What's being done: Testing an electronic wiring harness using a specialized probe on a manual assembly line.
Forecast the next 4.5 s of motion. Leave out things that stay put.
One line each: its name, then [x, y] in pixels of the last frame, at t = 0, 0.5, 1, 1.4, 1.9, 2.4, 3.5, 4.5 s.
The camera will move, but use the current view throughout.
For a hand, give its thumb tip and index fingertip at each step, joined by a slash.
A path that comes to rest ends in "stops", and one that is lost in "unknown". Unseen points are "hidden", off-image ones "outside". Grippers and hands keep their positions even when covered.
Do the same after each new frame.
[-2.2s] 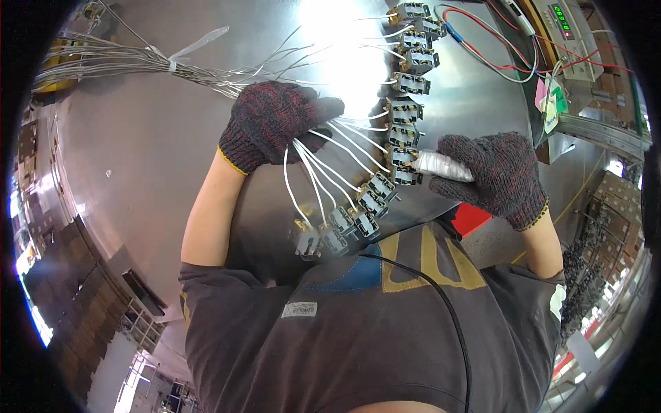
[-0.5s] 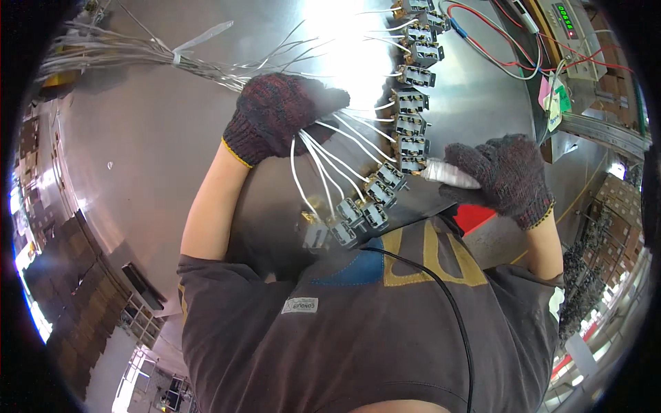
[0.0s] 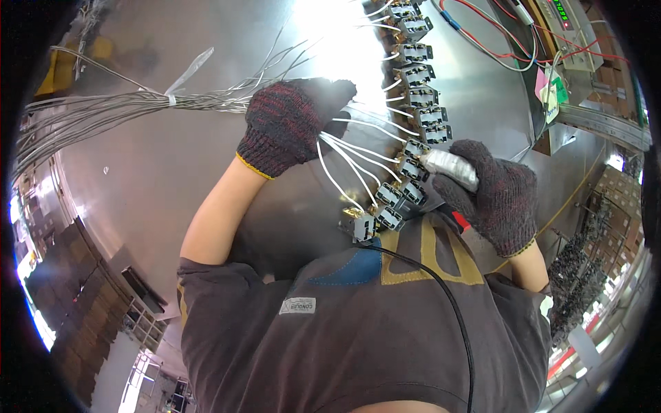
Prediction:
white tape-wrapped test connector: [450, 167] [445, 165] [450, 181] [440, 185] [446, 175] [456, 183] [446, 196] [435, 184]
left hand: [336, 125]/[345, 89] [341, 122]/[345, 91] [336, 119]/[342, 86] [334, 122]/[344, 86] [337, 116]/[343, 84] [332, 110]/[335, 79] [333, 111]/[336, 78] [351, 105]/[355, 73]
right hand: [444, 183]/[461, 154] [445, 180]/[449, 144] [442, 197]/[456, 160] [437, 202]/[450, 166] [452, 191]/[456, 153] [450, 201]/[464, 172] [436, 215]/[454, 181] [441, 199]/[444, 164]

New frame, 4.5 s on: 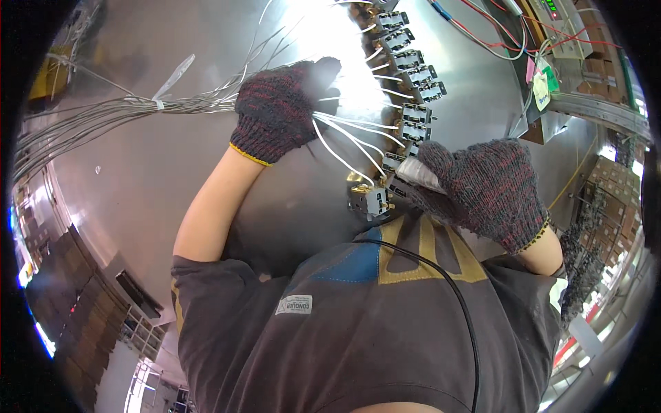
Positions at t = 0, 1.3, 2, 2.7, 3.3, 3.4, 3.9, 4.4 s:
bundle of wired thermostat switches: [322, 98] [298, 96] [295, 103] [295, 103] [297, 99] [296, 98] [301, 102] [288, 102]
white tape-wrapped test connector: [419, 174] [435, 188] [436, 205] [434, 202] [423, 207] [426, 205] [463, 100] [405, 7]
left hand: [332, 99]/[335, 67] [321, 108]/[315, 68] [314, 123]/[304, 74] [319, 121]/[309, 73] [325, 109]/[315, 78] [324, 110]/[315, 77] [299, 139]/[306, 113] [182, 117]/[173, 108]
right hand: [426, 189]/[428, 154] [445, 204]/[446, 168] [435, 215]/[439, 199] [429, 219]/[440, 191] [437, 215]/[437, 186] [438, 219]/[438, 190] [464, 124]/[476, 94] [422, 28]/[429, 1]

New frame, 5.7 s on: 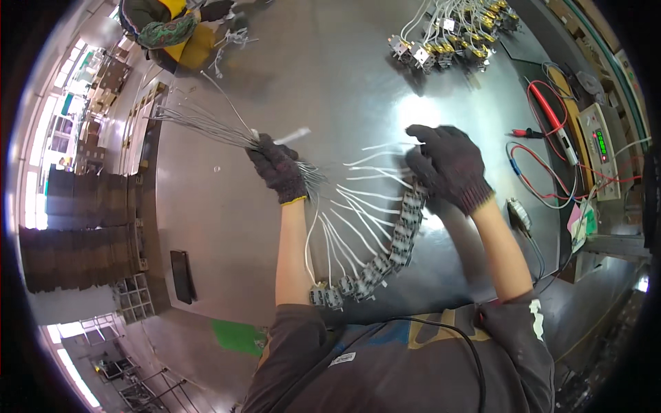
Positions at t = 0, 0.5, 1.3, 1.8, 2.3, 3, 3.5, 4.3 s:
bundle of wired thermostat switches: [346, 206] [391, 230] [403, 221] [404, 204] [406, 204] [406, 202] [404, 205] [402, 207]
red and black alligator clip lead: [527, 133] [527, 133] [527, 133] [527, 133] [527, 133] [514, 121] [454, 64] [417, 80]
left hand: [267, 137]/[265, 134] [351, 118]/[364, 121] [394, 120]/[396, 106] [384, 106]/[388, 96] [391, 110]/[391, 91] [374, 77]/[395, 95] [390, 82]/[403, 102] [412, 91]/[415, 95]
right hand: [416, 153]/[418, 133] [486, 222]/[506, 197] [363, 68]/[382, 33] [346, 23]/[346, 10] [345, 49]/[330, 14] [520, 127]/[519, 117] [461, 84]/[462, 59] [425, 98]/[429, 91]

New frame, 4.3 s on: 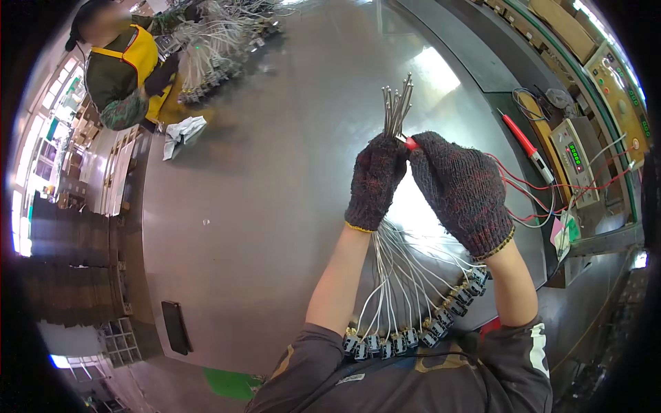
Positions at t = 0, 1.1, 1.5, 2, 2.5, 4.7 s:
bundle of wired thermostat switches: [395, 253] [389, 249] [386, 244] [394, 233] stops
red and black alligator clip lead: [412, 145] [406, 150] [414, 156] [428, 157] stops
left hand: [400, 146]/[402, 149] [363, 137]/[383, 135] [370, 132]/[357, 118] [323, 165]/[314, 142] [267, 316]/[270, 315] [506, 367]/[506, 364]
right hand: [417, 158]/[420, 149] [404, 152]/[416, 136] [527, 230]/[526, 223] [550, 179]/[554, 168] [530, 164]/[535, 158] unknown

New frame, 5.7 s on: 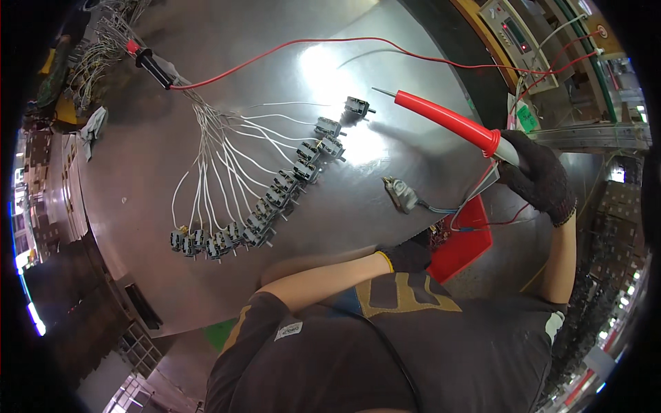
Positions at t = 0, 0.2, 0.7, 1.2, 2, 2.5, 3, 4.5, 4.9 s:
red high-voltage test probe: [460, 126] [460, 126] [452, 126] [455, 124] [450, 127] [450, 131] [435, 133] [434, 160] [432, 153]
right hand: [510, 171]/[502, 136] [508, 171]/[501, 133] [508, 172]/[501, 132] [513, 165]/[502, 123] [509, 167]/[498, 127] [514, 168]/[499, 130] [505, 166]/[488, 126] [501, 194]/[489, 150] [507, 197]/[494, 147]

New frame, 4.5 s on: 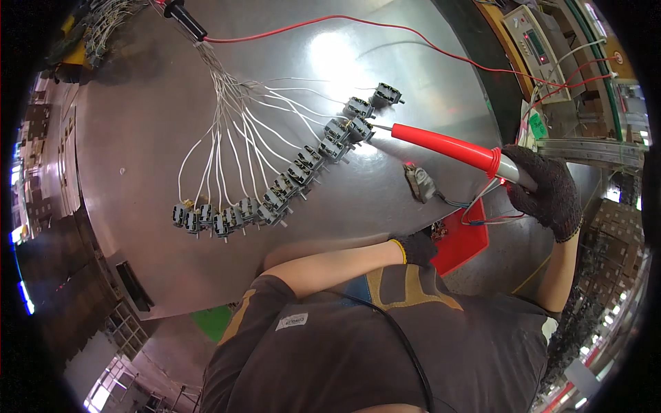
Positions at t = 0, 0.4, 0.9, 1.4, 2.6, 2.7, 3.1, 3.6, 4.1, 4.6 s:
red high-voltage test probe: [462, 152] [466, 144] [452, 144] [452, 142] [456, 157] [458, 162] [453, 164] [448, 166] [437, 168] [432, 172]
left hand: [420, 262]/[423, 256] [424, 264]/[424, 256] [439, 276]/[430, 258] stops
right hand: [516, 192]/[509, 150] [523, 195]/[516, 147] [531, 191]/[513, 142] [537, 193]/[517, 143] [533, 205]/[518, 154] [531, 213]/[519, 161] [527, 213]/[513, 163] [525, 211]/[509, 163] [520, 210]/[500, 164] [514, 211]/[493, 166]

